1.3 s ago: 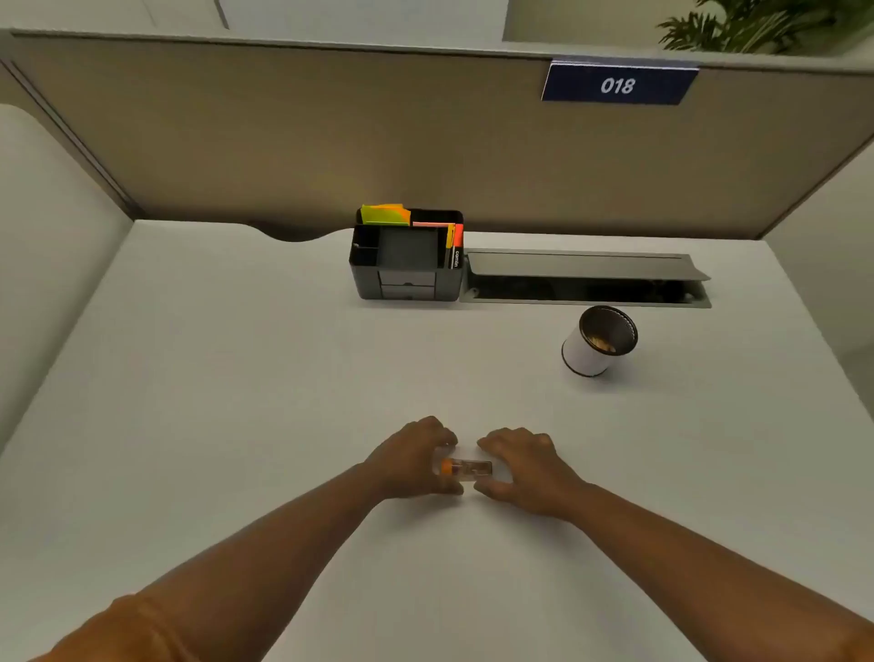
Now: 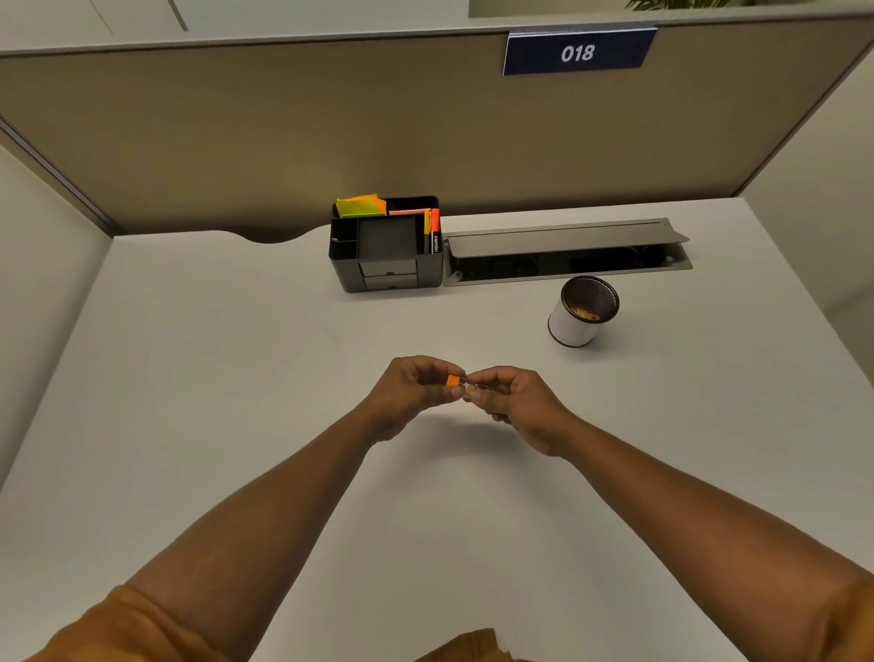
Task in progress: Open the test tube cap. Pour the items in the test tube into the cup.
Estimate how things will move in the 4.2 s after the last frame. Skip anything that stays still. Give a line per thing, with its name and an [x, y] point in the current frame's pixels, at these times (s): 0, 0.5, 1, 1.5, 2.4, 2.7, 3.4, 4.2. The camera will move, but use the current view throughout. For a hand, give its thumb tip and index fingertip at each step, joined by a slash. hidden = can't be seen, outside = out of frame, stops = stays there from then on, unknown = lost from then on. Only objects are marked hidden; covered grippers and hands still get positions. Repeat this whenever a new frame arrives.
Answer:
clear test tube: [475, 388] [471, 389] [472, 381] [489, 355] [618, 294] [613, 297] [607, 292] [608, 288]
orange test tube cap: [453, 381] [450, 383] [442, 369] [443, 395] [506, 346] [505, 345] [503, 345] [506, 338]
left hand: [458, 393]/[462, 376] [454, 397]/[456, 379] [443, 376]/[445, 361] [442, 389]/[445, 395] [513, 347]/[515, 343] [514, 347]/[514, 344] [513, 349]/[515, 346] [517, 338]/[513, 331]
right hand: [469, 394]/[465, 382] [467, 397]/[463, 385] [476, 394]/[467, 374] [498, 362]/[501, 348] [627, 296]/[648, 290] [623, 300]/[642, 292] [617, 299]/[627, 287] [614, 293]/[631, 279]

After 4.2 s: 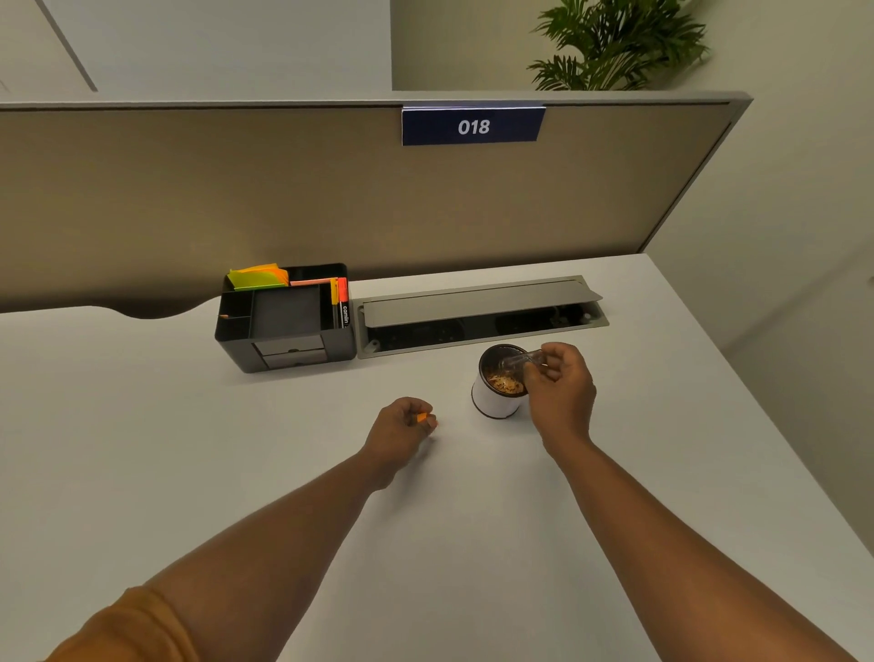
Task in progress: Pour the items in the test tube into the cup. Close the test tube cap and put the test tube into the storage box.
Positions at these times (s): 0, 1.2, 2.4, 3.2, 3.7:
clear test tube: [524, 359] [385, 422] [358, 489] [321, 344] [289, 316]
orange test tube cap: [423, 418] [354, 429] [331, 492] [296, 335] [264, 317]
left hand: [435, 418]/[432, 409] [344, 427]/[351, 421] [317, 494]/[326, 477] [278, 465]/[300, 442] [280, 423]/[298, 392]
right hand: [531, 365]/[546, 349] [401, 435]/[400, 409] [371, 497]/[371, 480] [336, 352]/[330, 344] [309, 320]/[301, 321]

